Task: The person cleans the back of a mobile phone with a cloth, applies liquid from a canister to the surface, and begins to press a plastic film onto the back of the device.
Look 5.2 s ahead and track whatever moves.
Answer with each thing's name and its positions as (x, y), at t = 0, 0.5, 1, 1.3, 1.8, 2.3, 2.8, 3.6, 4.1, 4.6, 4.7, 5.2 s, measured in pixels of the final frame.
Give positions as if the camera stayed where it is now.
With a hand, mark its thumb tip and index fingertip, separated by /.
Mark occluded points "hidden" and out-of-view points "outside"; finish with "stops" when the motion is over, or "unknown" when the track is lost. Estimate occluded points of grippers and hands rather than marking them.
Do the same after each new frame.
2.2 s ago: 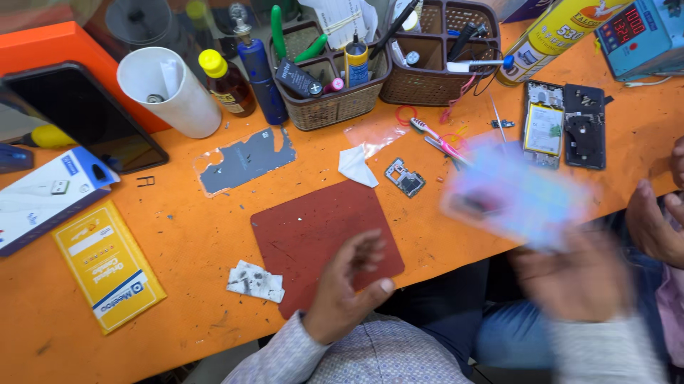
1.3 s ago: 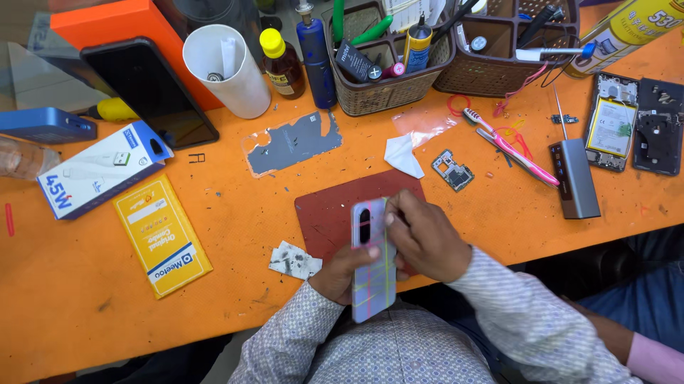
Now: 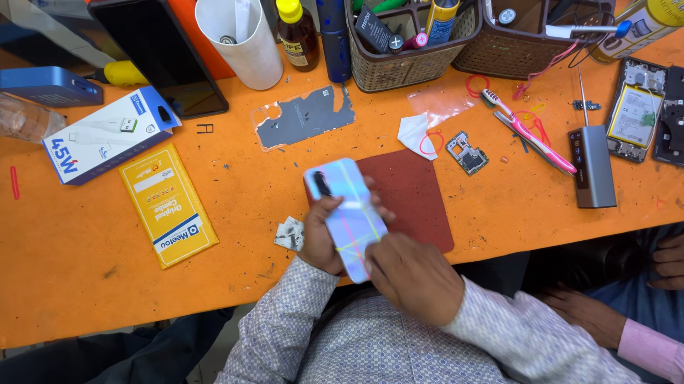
light blue smartphone: (347, 219) (350, 226) (362, 236) (341, 206) (388, 275) (390, 278) (358, 226) (393, 260) (380, 232) (375, 224) (374, 221) (380, 233)
white cleaning cloth: (416, 135) (416, 135) (416, 135) (416, 135) (416, 135) (416, 135) (416, 135) (416, 135) (449, 148) outside hidden hidden
yellow rubber band: (361, 241) (408, 198) (460, 150) stops
yellow rubber band: (360, 203) (365, 224) (385, 260) (402, 216) (441, 162) (460, 135) stops
pink rubber band: (344, 229) (340, 231) (350, 239) (346, 220) (402, 281) (394, 305) (412, 241) (441, 143) stops
left hand: (339, 200)/(370, 180) (332, 221)/(383, 192) (343, 227)/(398, 216) (338, 210)/(356, 164) (374, 285)/(418, 284) (373, 285)/(422, 296) (375, 244)/(370, 194) (385, 251)/(418, 254) (384, 234)/(386, 206) (344, 171)/(410, 189) (343, 165)/(413, 185) (358, 185)/(417, 202)
right hand: (374, 272)/(378, 264) (438, 154)/(439, 147) (398, 146)/(396, 180) (394, 213)/(382, 208) (429, 167)/(420, 165) (451, 194)/(444, 234) (411, 234)/(393, 228) (424, 203)/(412, 198) (458, 139)/(464, 142) outside outside (546, 331)/(527, 303)

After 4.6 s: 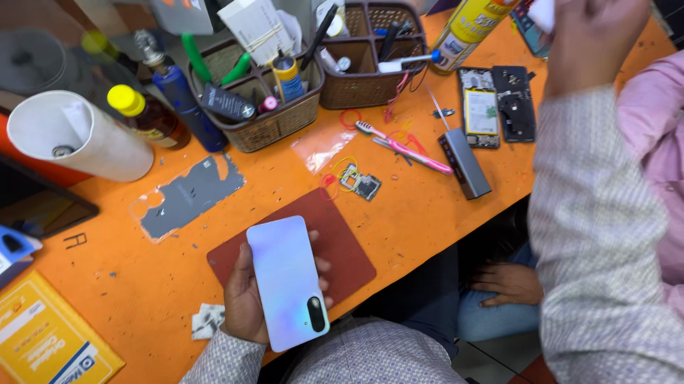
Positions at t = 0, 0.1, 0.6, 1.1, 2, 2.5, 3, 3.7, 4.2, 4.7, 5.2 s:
light blue smartphone: (287, 283) (286, 280) (298, 288) (322, 316) (325, 315) (331, 310) (334, 317) (336, 318) (336, 323) (337, 322) (319, 305)
white cleaning cloth: (542, 14) hidden hidden hidden (345, 251) (349, 256) (342, 262) (342, 262) (333, 264) (336, 257) (316, 230)
left hand: (239, 244)/(311, 236) (237, 238)/(313, 232) (260, 250)/(325, 244) (289, 285)/(347, 277) (292, 279)/(345, 277) (304, 263)/(359, 269) (312, 269)/(364, 282) (316, 267)/(366, 277) (320, 271)/(367, 282) (314, 272)/(367, 284) (273, 263)/(339, 250)
right hand: outside (551, 31)/(558, 16) (490, 302)/(468, 283) (490, 296)/(471, 286) (375, 256)/(370, 244) (359, 251)/(350, 251) (341, 262)/(337, 258) (356, 270)/(349, 254) (349, 273)/(348, 261) (347, 257)/(345, 250) (329, 168)/(328, 123)

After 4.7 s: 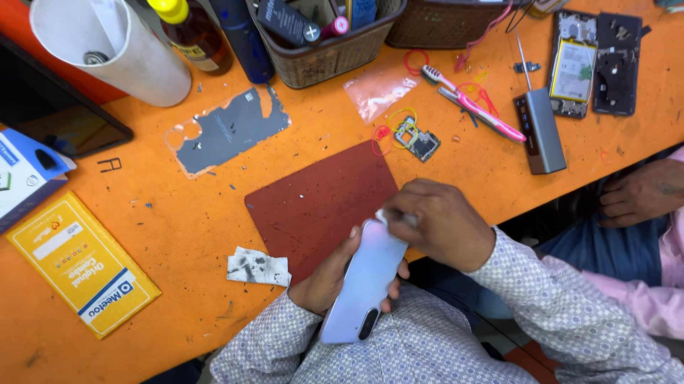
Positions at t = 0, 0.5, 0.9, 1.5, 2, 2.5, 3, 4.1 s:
light blue smartphone: (364, 282) (352, 263) (350, 264) (348, 261) (342, 254) (340, 240) (347, 266) (366, 277)
white cleaning cloth: (385, 218) (369, 185) stops
clear plastic film: (379, 92) (370, 93) (372, 92) (396, 161) (384, 207) (386, 204) (416, 240) (455, 242)
left hand: (348, 227)/(402, 248) (308, 209)/(381, 208) (307, 208)/(385, 210) (298, 209)/(377, 202) (295, 202)/(375, 205) (292, 200)/(367, 188) (307, 210)/(382, 211) (338, 222)/(405, 239)
right hand: (390, 218)/(388, 209) (381, 112)/(390, 56) (385, 107)/(387, 57) (398, 172)/(413, 167) (389, 210)/(393, 193) (392, 201)/(393, 186) (421, 228)/(415, 209) (406, 227)/(404, 216)

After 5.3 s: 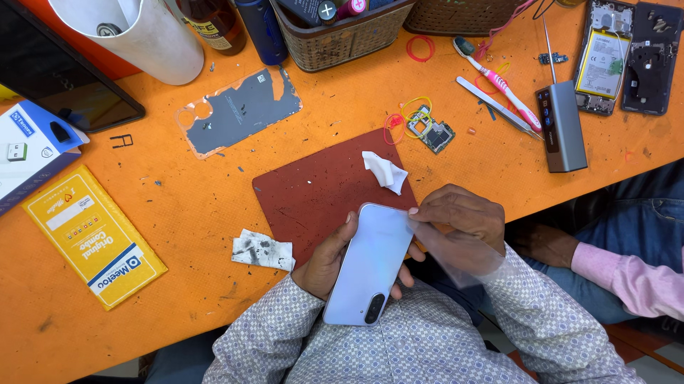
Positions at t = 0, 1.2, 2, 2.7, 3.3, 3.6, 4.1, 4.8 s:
clear plastic film: (457, 252) (450, 262) (448, 266) (445, 258) (447, 234) (445, 233) (442, 249) (443, 255)
left hand: (347, 211)/(410, 231) (353, 214)/(408, 250) (353, 214)/(407, 251) (355, 215)/(406, 249) (356, 210)/(414, 249) stops
right hand: (410, 221)/(414, 215) (408, 225)/(406, 211) (401, 222)/(403, 212) (398, 218)/(399, 209) stops

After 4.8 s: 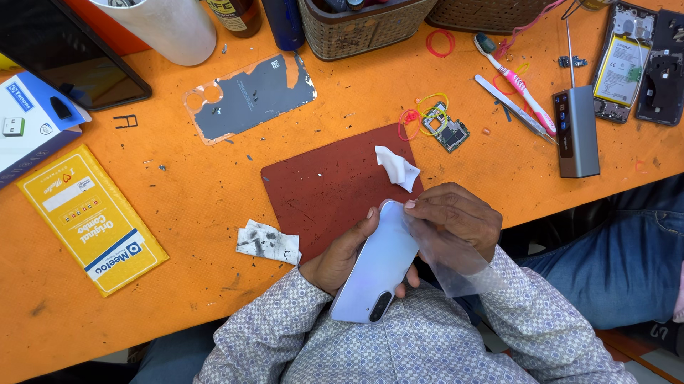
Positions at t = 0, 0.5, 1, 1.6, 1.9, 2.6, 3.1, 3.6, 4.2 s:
clear plastic film: (455, 256) (457, 248) (456, 255) (459, 249) (455, 249) (461, 227) (460, 226) (460, 214) (465, 219)
left hand: (369, 207)/(420, 251) (370, 207)/(423, 253) (371, 209)/(423, 250) (373, 210)/(423, 248) (371, 209)/(422, 245) (372, 207)/(421, 237) (372, 206)/(422, 238) (373, 205)/(422, 238) (373, 206)/(422, 243)

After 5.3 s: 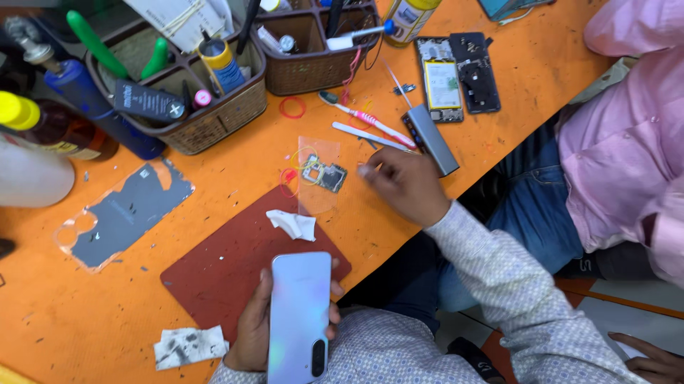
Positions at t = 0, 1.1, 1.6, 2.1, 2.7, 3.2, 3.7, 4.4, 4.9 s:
light blue smartphone: (299, 318) (296, 304) (276, 347) (304, 290) (299, 286) (299, 285) (299, 284) (299, 285) (292, 288)
small metal blade: hidden hidden (313, 259) (338, 233) (322, 238) (323, 239) (322, 237) hidden hidden
left hand: (264, 265)/(329, 263) (261, 257)/(322, 254) (243, 307)/(294, 291) (305, 278)/(290, 255) (319, 311)/(274, 260) (320, 311)/(275, 259) (320, 311)/(275, 259) (299, 343)/(249, 288) (295, 345)/(243, 297)
right hand: (365, 174)/(376, 170) (448, 84)/(448, 80) (315, 262)/(316, 253) (343, 239)/(337, 227) (331, 245)/(329, 234) (332, 247)/(331, 236) (330, 246)/(326, 237) (429, 87)/(456, 65) unknown

